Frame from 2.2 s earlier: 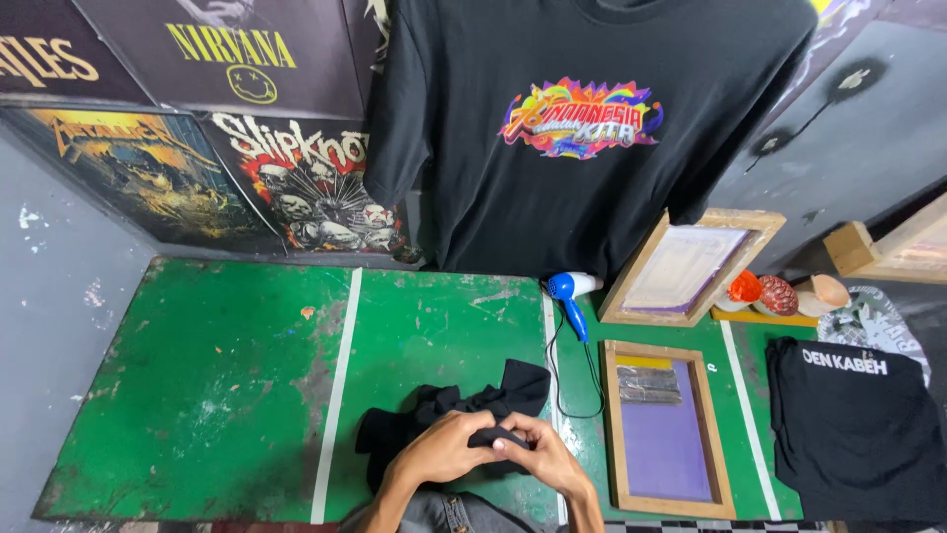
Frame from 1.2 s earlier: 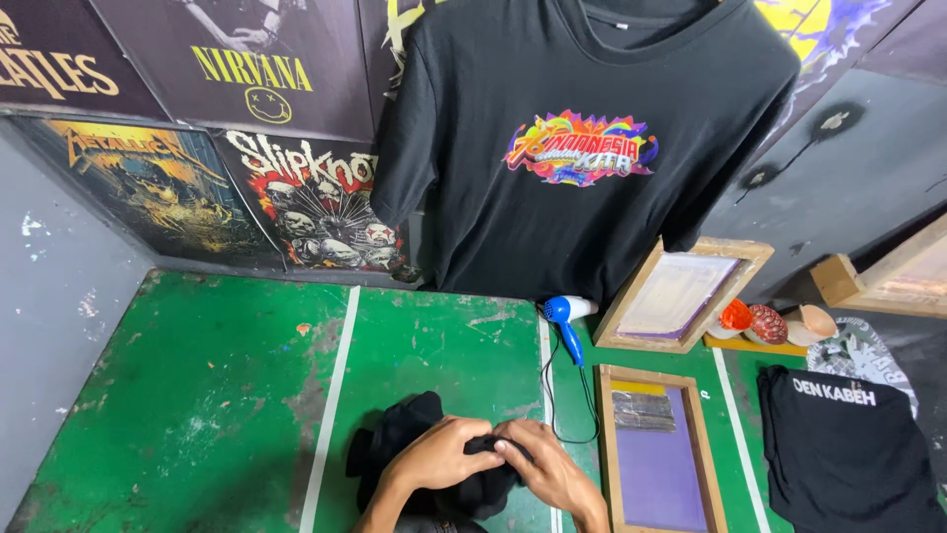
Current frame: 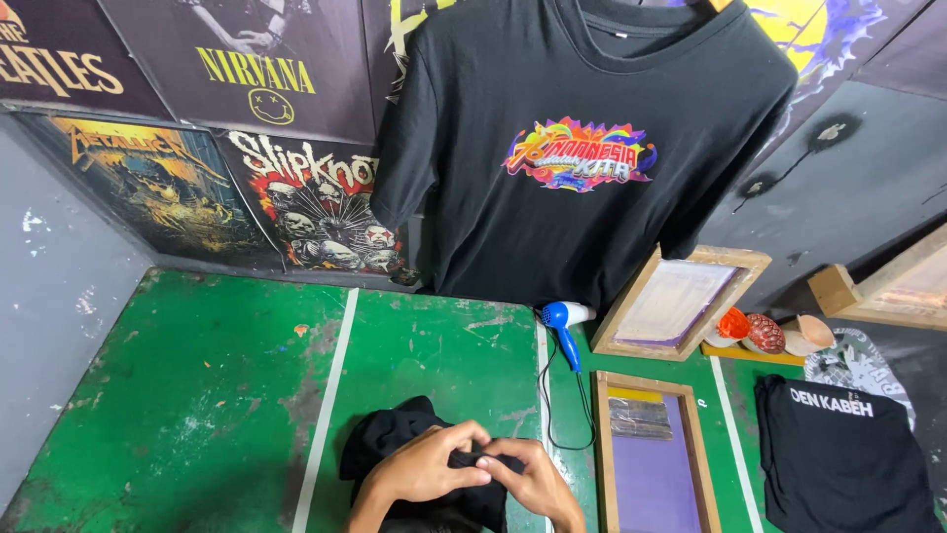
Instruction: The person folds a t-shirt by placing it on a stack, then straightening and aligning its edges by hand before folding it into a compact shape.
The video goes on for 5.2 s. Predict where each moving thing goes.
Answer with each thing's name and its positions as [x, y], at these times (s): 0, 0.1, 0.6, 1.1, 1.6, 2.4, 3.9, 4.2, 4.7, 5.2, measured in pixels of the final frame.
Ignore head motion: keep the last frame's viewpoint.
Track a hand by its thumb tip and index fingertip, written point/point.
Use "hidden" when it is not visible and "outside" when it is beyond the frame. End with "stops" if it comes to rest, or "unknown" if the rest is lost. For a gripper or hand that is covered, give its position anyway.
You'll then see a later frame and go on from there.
black t-shirt with arched white lettering: [422, 459] [421, 459] [449, 466] [433, 479] [454, 471] [438, 467] [455, 472] [437, 476] [459, 481] [445, 491]
left hand: [485, 482]/[486, 443] [479, 478]/[474, 456] [436, 478]/[417, 468] [460, 475]/[452, 464] [437, 472]/[421, 476] [459, 477]/[442, 481] [469, 464]/[460, 470] [487, 453]/[479, 454] [453, 450]/[445, 462] [482, 431]/[477, 437]
right hand: [481, 467]/[486, 461] [484, 466]/[488, 465] [544, 426]/[545, 426] [463, 482]/[461, 458] [535, 423]/[541, 406] [481, 462]/[481, 430] [527, 442]/[526, 440] [479, 470]/[477, 440] [550, 415]/[550, 414] [477, 442]/[475, 421]

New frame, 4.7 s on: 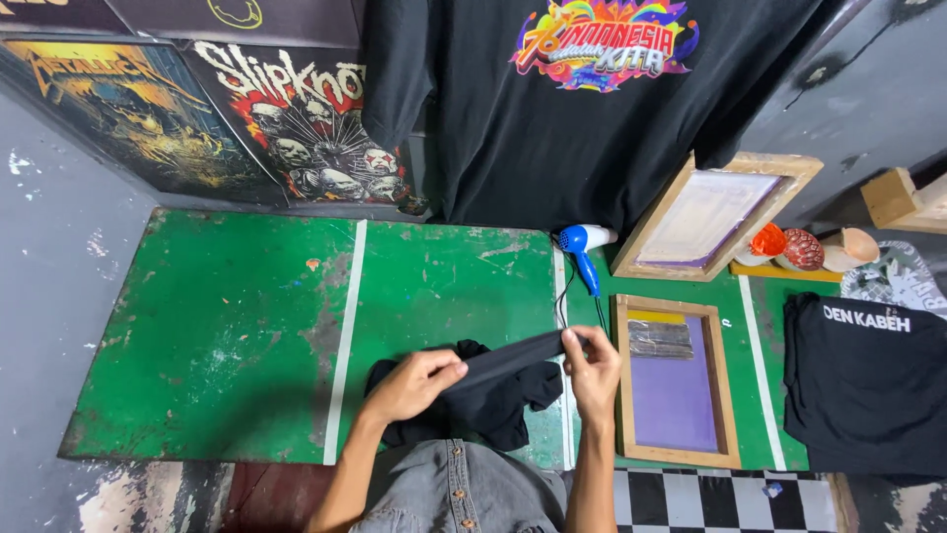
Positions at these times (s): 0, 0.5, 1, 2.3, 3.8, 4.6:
black t-shirt with arched white lettering: [473, 397] [460, 406] [475, 398] [450, 404] [468, 388] [462, 396]
left hand: [466, 368]/[460, 379] [494, 350]/[490, 356] [478, 348]/[464, 360] [492, 353]/[479, 363] [476, 350]/[456, 365] [480, 354]/[459, 367]
right hand: [565, 334]/[565, 334] [490, 361]/[488, 341] [545, 327]/[548, 327] [487, 370]/[496, 357] [527, 334]/[531, 336] [494, 352]/[498, 350]

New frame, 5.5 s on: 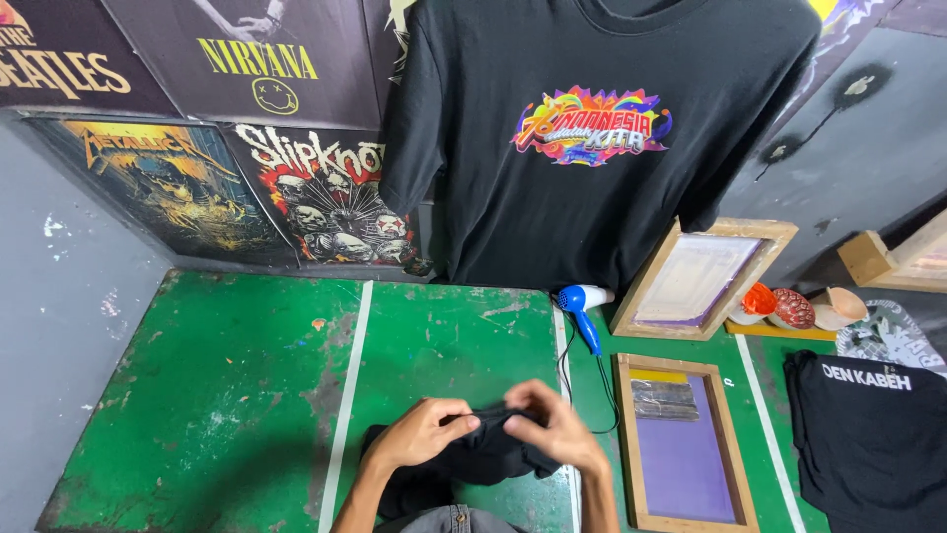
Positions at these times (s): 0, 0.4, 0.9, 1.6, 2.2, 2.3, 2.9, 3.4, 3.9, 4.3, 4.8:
black t-shirt with arched white lettering: [462, 456] [465, 440] [499, 420] [494, 405] [465, 407] [451, 412] [419, 422] stops
left hand: [477, 423]/[466, 429] [505, 420]/[488, 396] [493, 403]/[477, 387] [402, 367]/[396, 356] [371, 390]/[363, 365] [393, 411]/[380, 379] [497, 390]/[493, 378] [488, 393]/[481, 387] [493, 419]/[489, 411] [494, 417]/[486, 417] [497, 388]/[495, 382]
right hand: [507, 417]/[510, 400] [504, 394]/[500, 397] [607, 377]/[592, 368] [658, 388]/[644, 381] [627, 401]/[613, 408] [568, 404]/[562, 415] [501, 385]/[501, 360] [508, 381]/[510, 376] [494, 411]/[491, 401] [506, 402]/[505, 397] [507, 378]/[509, 372]

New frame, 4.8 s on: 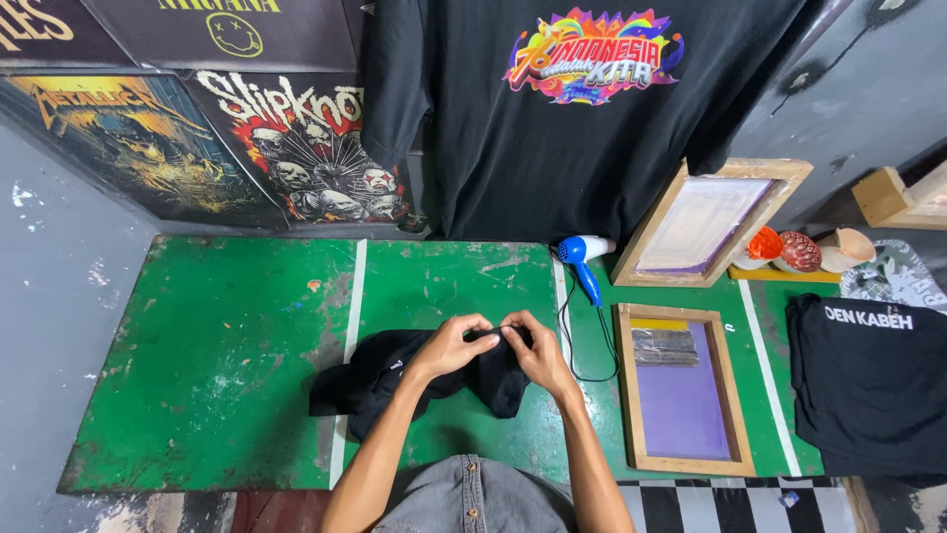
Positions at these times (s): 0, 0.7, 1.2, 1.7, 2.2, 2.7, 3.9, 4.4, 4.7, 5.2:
black t-shirt with arched white lettering: [417, 378] [426, 374] [424, 373] [434, 373] [429, 373] [448, 365] [471, 360] stops
left hand: [495, 341]/[492, 336] [500, 343]/[491, 346] [496, 356]/[477, 361] [463, 352]/[450, 337] [483, 352]/[476, 336] [473, 339]/[466, 330] [490, 305]/[483, 295] [482, 324]/[478, 320] [472, 306]/[469, 299] [478, 302]/[481, 294]
right hand: [504, 331]/[506, 325] [521, 324]/[517, 317] [524, 320]/[522, 314] [531, 341]/[533, 339] [490, 355]/[489, 331] [534, 319]/[531, 311] [505, 295]/[506, 294] [502, 314]/[505, 312] [510, 301]/[509, 301] [495, 301]/[492, 285]

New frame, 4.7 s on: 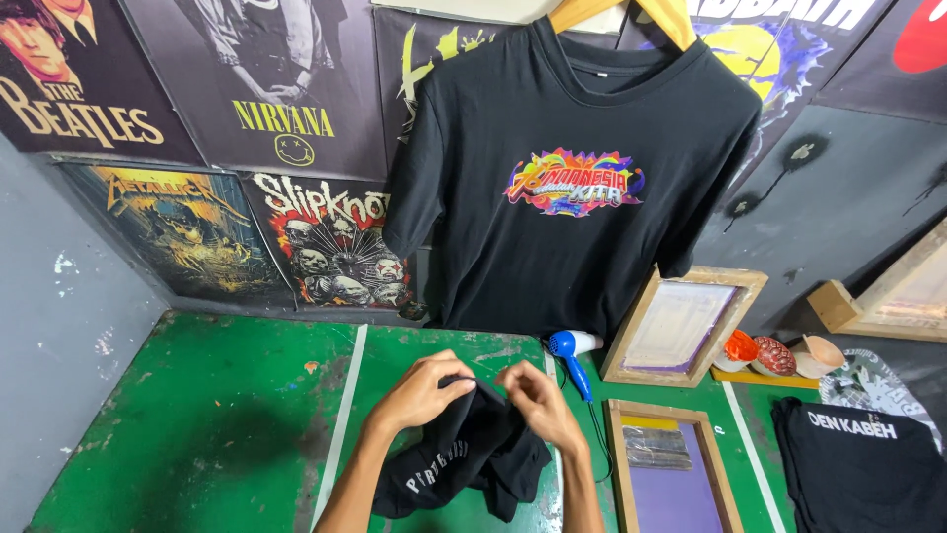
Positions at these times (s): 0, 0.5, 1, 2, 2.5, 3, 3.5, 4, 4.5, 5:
left hand: [472, 387]/[469, 382] [477, 384]/[480, 377] [495, 403]/[491, 382] [501, 403]/[491, 396] [466, 400]/[477, 382] [488, 407]/[494, 400] [483, 378]/[487, 372] [472, 349]/[476, 348] [456, 399]/[457, 406] [433, 399]/[432, 398]
right hand: [507, 387]/[506, 387] [493, 386]/[490, 370] [494, 404]/[489, 382] [530, 372]/[527, 375] [538, 385]/[541, 387] [512, 390]/[516, 367] [488, 402]/[501, 358] [471, 433]/[473, 389] [526, 383]/[497, 378] [499, 419]/[508, 381]

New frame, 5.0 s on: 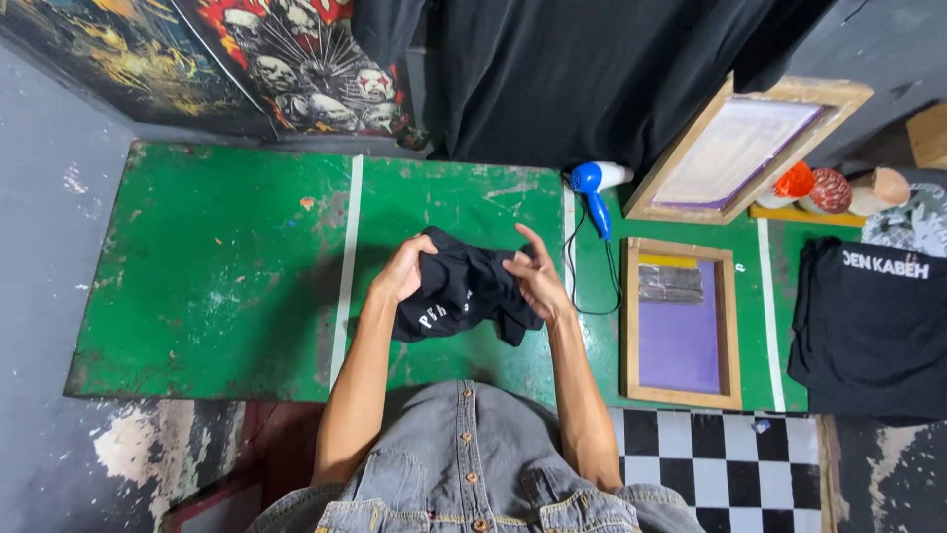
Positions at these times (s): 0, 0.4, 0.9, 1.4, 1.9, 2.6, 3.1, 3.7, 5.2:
black t-shirt with arched white lettering: [459, 292] [465, 289] [482, 282] [478, 288] [474, 289] [473, 297] [479, 292] [467, 309] [491, 232]
left hand: [434, 246]/[433, 245] [477, 259]/[465, 235] [468, 266]/[464, 268] [436, 245]/[461, 247] [472, 274]/[474, 245] [490, 307]/[486, 256] [454, 289]/[429, 246] [440, 312]/[421, 284] [406, 219]/[398, 182]
right hand: [505, 268]/[516, 227] [511, 257]/[507, 229] [541, 234]/[550, 196] [558, 265]/[557, 252] [561, 262]/[521, 267] [497, 283]/[483, 288] [560, 269]/[564, 270] [479, 307]/[503, 279] [592, 186]/[632, 160]

